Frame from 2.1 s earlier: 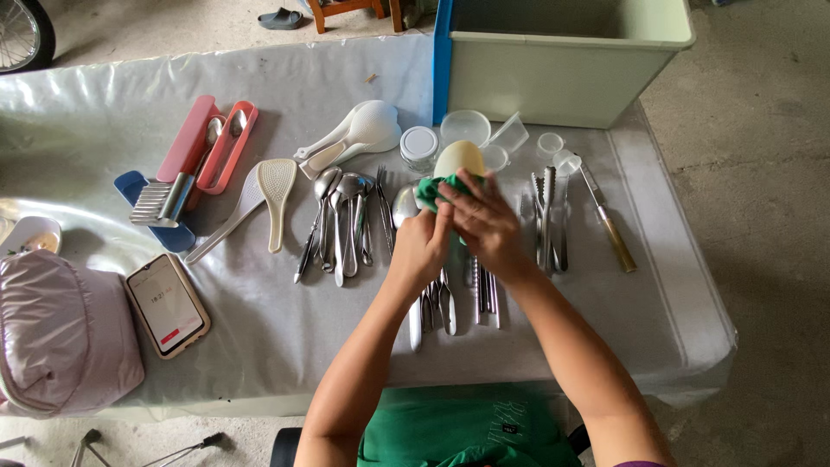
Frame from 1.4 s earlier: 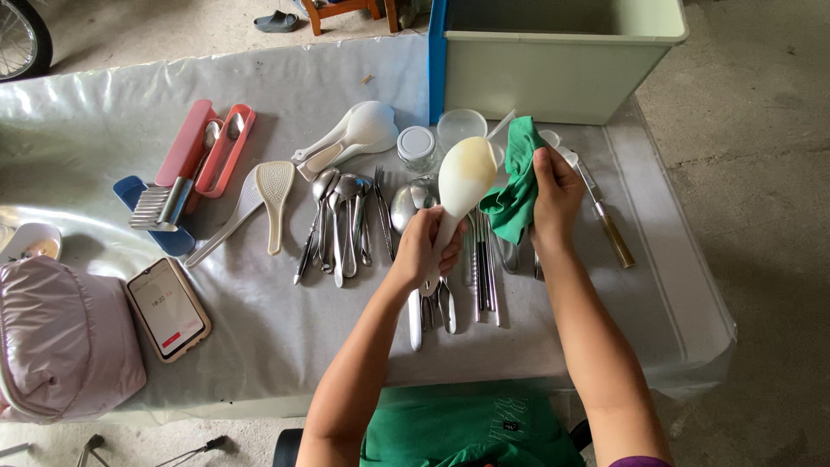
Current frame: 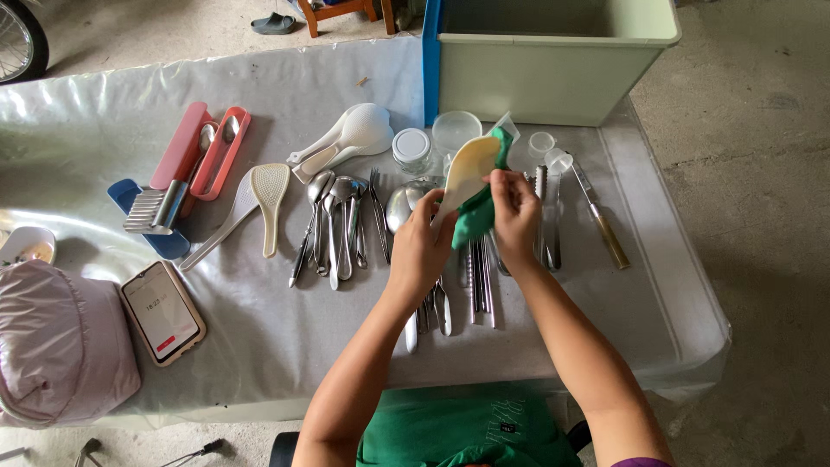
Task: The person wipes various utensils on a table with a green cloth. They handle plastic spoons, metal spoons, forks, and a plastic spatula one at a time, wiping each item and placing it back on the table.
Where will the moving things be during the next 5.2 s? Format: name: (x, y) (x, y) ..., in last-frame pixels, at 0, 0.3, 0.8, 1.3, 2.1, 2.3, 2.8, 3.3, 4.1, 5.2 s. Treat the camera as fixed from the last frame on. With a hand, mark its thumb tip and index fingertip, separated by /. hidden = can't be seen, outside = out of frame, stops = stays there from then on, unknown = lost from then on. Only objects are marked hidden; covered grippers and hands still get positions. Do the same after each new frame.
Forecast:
green cloth: (480, 205) (465, 219) (478, 214) (456, 212) (484, 201) (478, 208) (463, 220) (458, 194) (530, 172) (447, 226)
yellow-stained plastic serving spoon: (462, 185) (452, 170) (450, 169) (470, 171) (458, 193) (456, 193) (443, 213) (460, 206) (491, 192) (438, 172)
left hand: (455, 215)/(439, 190) (449, 207)/(428, 180) (443, 207)/(427, 182) (450, 218)/(444, 194) (432, 222)/(439, 196) (424, 221)/(438, 200) (419, 229)/(427, 202) (433, 223)/(438, 186) (468, 221)/(449, 236) (420, 201)/(421, 183)
right hand: (494, 175)/(489, 178) (481, 184)/(483, 181) (499, 184)/(485, 172) (464, 196)/(458, 189) (485, 182)/(495, 170) (479, 187)/(488, 172) (473, 201)/(457, 189) (461, 207)/(444, 203) (540, 158)/(539, 150) (457, 208)/(454, 201)

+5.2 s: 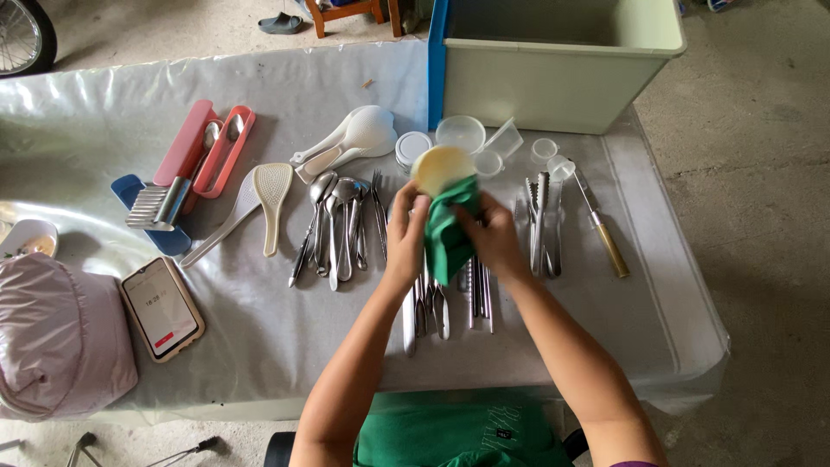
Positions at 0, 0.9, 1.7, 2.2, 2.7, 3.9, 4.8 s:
green cloth: (449, 230) (424, 240) (573, 180) (462, 231) (439, 232) (538, 150) (465, 188)
yellow-stained plastic serving spoon: (441, 175) (353, 185) (497, 207) (375, 191) (379, 164) (491, 198) (468, 159)
left hand: (423, 204)/(424, 186) (338, 178)/(345, 171) (478, 234)/(472, 204) (366, 181)/(375, 187) (419, 194)/(420, 195) (479, 233)/(472, 234) (455, 219)/(447, 215)
right hand: (459, 212)/(456, 205) (428, 227)/(433, 224) (578, 151)/(564, 159) (463, 209)/(460, 206) (450, 232)/(453, 214) (517, 170)/(528, 153) (468, 216)/(455, 185)

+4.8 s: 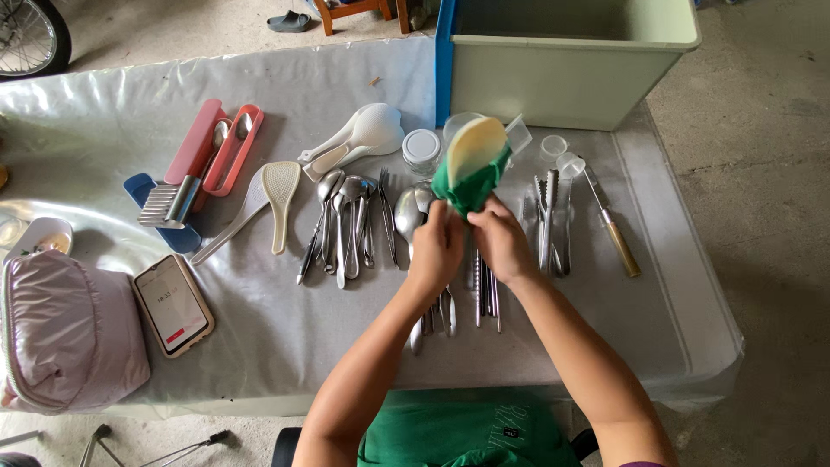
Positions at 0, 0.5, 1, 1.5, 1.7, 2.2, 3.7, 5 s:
green cloth: (469, 184) (489, 176) (503, 190) (467, 207) (438, 221) (471, 185) (475, 205) (464, 260)
yellow-stained plastic serving spoon: (472, 156) (503, 167) (482, 207) (457, 217) hidden hidden (480, 138) (425, 187)
left hand: (459, 216)/(451, 212) (477, 224)/(464, 231) (466, 226)/(442, 241) (468, 229)/(431, 254) (466, 233)/(437, 257) (450, 211)/(424, 233) (437, 204)/(424, 182) (435, 200)/(446, 195)
right hand: (472, 213)/(459, 182) (492, 195)/(479, 198) (501, 203)/(498, 194) (488, 203)/(481, 195) (453, 225)/(453, 213) (444, 224)/(427, 206) (489, 192)/(475, 184) (459, 229)/(443, 238)

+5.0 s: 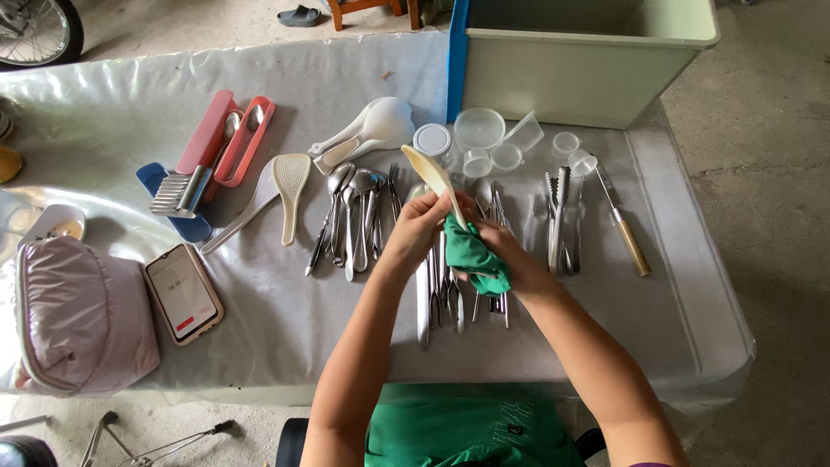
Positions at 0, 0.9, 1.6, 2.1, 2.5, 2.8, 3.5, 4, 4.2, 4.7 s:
green cloth: (475, 256) (490, 228) (509, 202) (501, 186) (496, 188) (488, 192) (477, 201) (466, 210) (491, 196) (499, 183)
yellow-stained plastic serving spoon: (438, 182) (370, 115) (344, 112) stops
cream rice paddle: (290, 189) (290, 189) (289, 188) (303, 158) (482, 164) (490, 172) (483, 197) (478, 216) (476, 224) (481, 182)
left hand: (447, 195)/(458, 190) (365, 129)/(349, 100) (295, 197)/(276, 194) (310, 187)/(306, 170) (463, 191)/(454, 168) (464, 203)/(459, 176) (466, 225)/(458, 213) (488, 223)/(451, 222) (489, 225)/(454, 223) (462, 207)/(449, 213)
right hand: (471, 224)/(455, 233) (488, 186)/(488, 214) (540, 178)/(517, 179) (545, 176)/(520, 165) (513, 182)/(488, 173) (478, 198)/(476, 189) (498, 196)/(484, 185) (475, 213)/(474, 203) (489, 202)/(497, 189) (507, 180)/(488, 176)

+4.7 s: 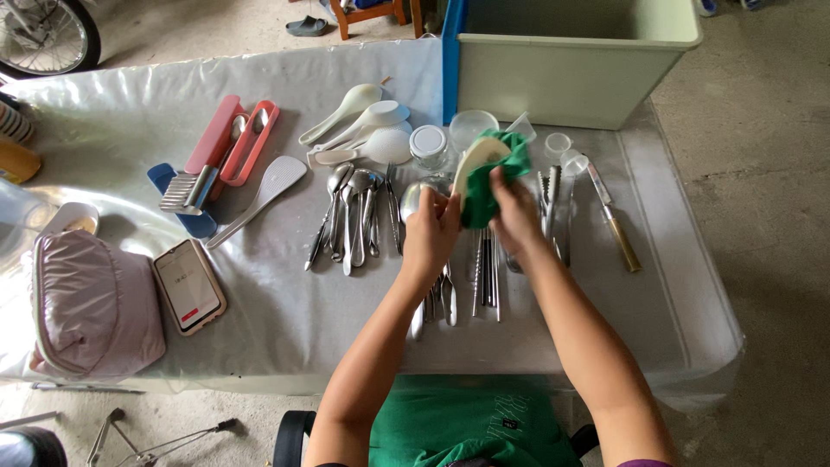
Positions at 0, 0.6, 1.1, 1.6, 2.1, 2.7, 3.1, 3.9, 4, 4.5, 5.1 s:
green cloth: (494, 178) (468, 196) (440, 223) (467, 191) (543, 165) (490, 194) (551, 173) (502, 181) (508, 186) stops
cream rice paddle: (472, 171) (453, 176) (401, 178) (390, 166) (465, 164) (404, 174) (452, 190) (472, 182) stops
left hand: (457, 199)/(445, 205) (436, 185)/(435, 178) (373, 175)/(380, 174) (361, 176)/(370, 177) (438, 190)/(443, 195) (401, 178)/(420, 173) (443, 191)/(455, 193) (472, 208)/(470, 197) (479, 212)/(477, 204) (479, 211)/(473, 212) (474, 208)/(470, 211)
right hand: (501, 174)/(484, 171) (458, 201)/(456, 203) (431, 229)/(430, 235) (460, 196)/(455, 202) (550, 153)/(528, 158) (518, 174)/(478, 182) (589, 164)/(551, 152) (484, 190)/(483, 183) (493, 182)/(492, 182) stops

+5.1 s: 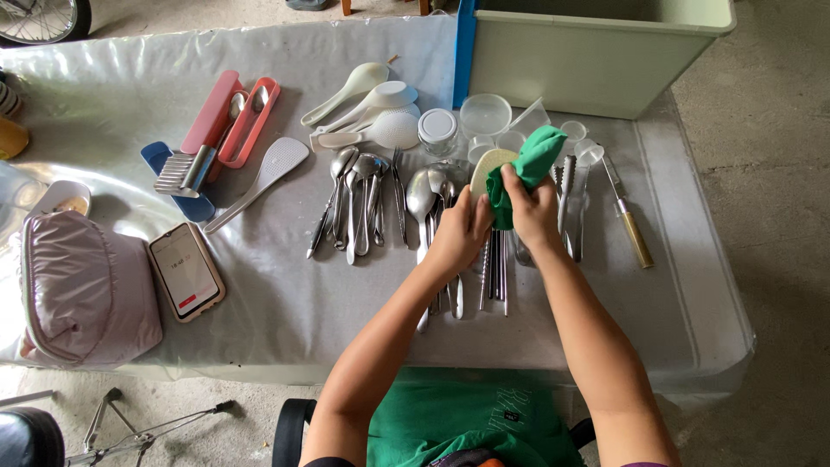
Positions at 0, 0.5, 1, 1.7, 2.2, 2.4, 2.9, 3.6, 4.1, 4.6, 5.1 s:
green cloth: (524, 171) (524, 170) (569, 162) (546, 167) (453, 211) (448, 213) (468, 218) (478, 212) (478, 215) (493, 183) (488, 190)
cream rice paddle: (485, 176) (485, 176) (497, 189) (459, 165) (418, 154) (365, 124) (278, 207) stops
white rice paddle: (263, 179) (263, 179) (263, 179) (263, 179) (263, 179) (263, 179) (263, 179) (279, 168) (259, 159) (355, 127) (499, 158)
left hand: (487, 199)/(482, 201) (488, 199)/(486, 205) (493, 199)/(496, 203) (453, 177)/(472, 172) (414, 167)/(435, 155) (371, 162)/(368, 153) (265, 203)/(245, 183) (270, 192)/(255, 191) (255, 171)/(235, 174) (328, 141)/(336, 141) (467, 201)/(470, 183)
right hand: (508, 171)/(510, 170) (505, 173)/(504, 176) (573, 150)/(555, 144) (543, 151)/(555, 144) (451, 216)/(446, 196) (454, 219)/(447, 203) (475, 199)/(483, 189) (482, 198)/(491, 186) (480, 198)/(490, 185) (510, 168)/(516, 153) (476, 197)/(480, 186)

